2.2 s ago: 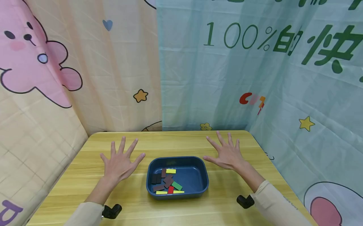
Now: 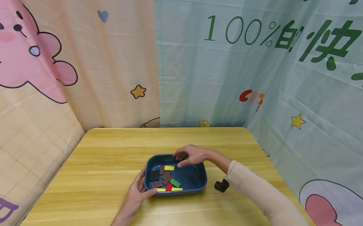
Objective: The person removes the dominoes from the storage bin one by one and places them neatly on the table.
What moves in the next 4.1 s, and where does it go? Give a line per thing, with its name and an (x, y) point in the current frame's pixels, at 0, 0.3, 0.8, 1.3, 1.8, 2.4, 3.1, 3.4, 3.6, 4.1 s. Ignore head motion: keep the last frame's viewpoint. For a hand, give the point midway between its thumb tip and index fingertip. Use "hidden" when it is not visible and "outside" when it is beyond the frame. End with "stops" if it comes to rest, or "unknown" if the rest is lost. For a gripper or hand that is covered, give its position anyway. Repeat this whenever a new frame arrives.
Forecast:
green domino: (175, 183) (175, 183) (175, 183) (177, 184) (173, 180) (176, 169) (195, 155) (206, 152) (210, 158) (211, 163)
right hand: (174, 162) (171, 171) (170, 182) (172, 183) (172, 183) (175, 171) (191, 155) (203, 152) (208, 157) (208, 162)

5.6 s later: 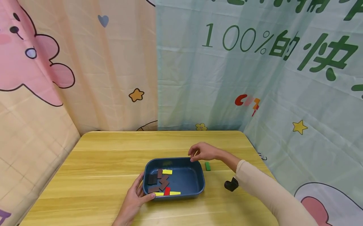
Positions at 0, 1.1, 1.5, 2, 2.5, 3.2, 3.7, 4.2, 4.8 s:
yellow domino: (167, 171) (167, 171) (166, 172) (166, 175) (168, 166) (184, 158) (198, 155) (209, 156) (213, 164)
right hand: (189, 160) (164, 173) (163, 174) (163, 177) (166, 169) (181, 159) (196, 155) (207, 156) (212, 164)

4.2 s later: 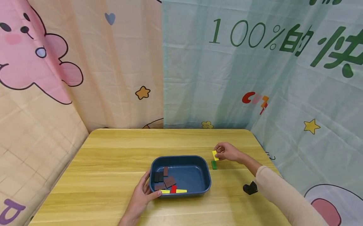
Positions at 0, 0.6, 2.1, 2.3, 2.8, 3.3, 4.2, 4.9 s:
yellow domino: (216, 155) (219, 163) stops
right hand: (213, 155) (218, 164) (207, 155) (202, 156) (190, 160) (181, 166) (167, 178) (167, 181)

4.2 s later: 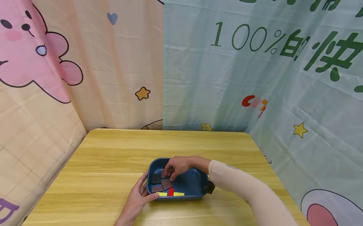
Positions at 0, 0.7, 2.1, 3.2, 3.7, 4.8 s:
brown domino: (166, 182) (166, 182) (176, 162) (214, 160) (221, 162) (225, 168)
right hand: (165, 179) (165, 183) (176, 164) (213, 161) (221, 164) (225, 170)

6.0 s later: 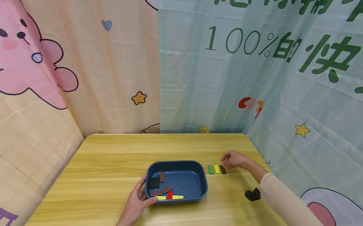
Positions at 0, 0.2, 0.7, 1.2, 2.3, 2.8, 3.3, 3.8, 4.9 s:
brown domino: (167, 189) (167, 189) (167, 189) (167, 189) (167, 189) (167, 189) (165, 189) (164, 187) (176, 166)
right hand: (223, 165) (220, 164) (210, 164) (192, 165) (165, 177) (163, 186) (164, 190) (164, 189) (176, 169)

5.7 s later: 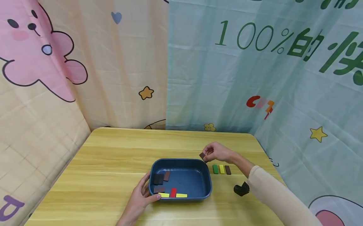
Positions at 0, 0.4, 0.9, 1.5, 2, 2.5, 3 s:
brown domino: (203, 156) (214, 157) (230, 160) (234, 169) stops
right hand: (203, 159) (214, 158) (229, 161) (234, 169) (235, 171) (236, 169) (231, 163)

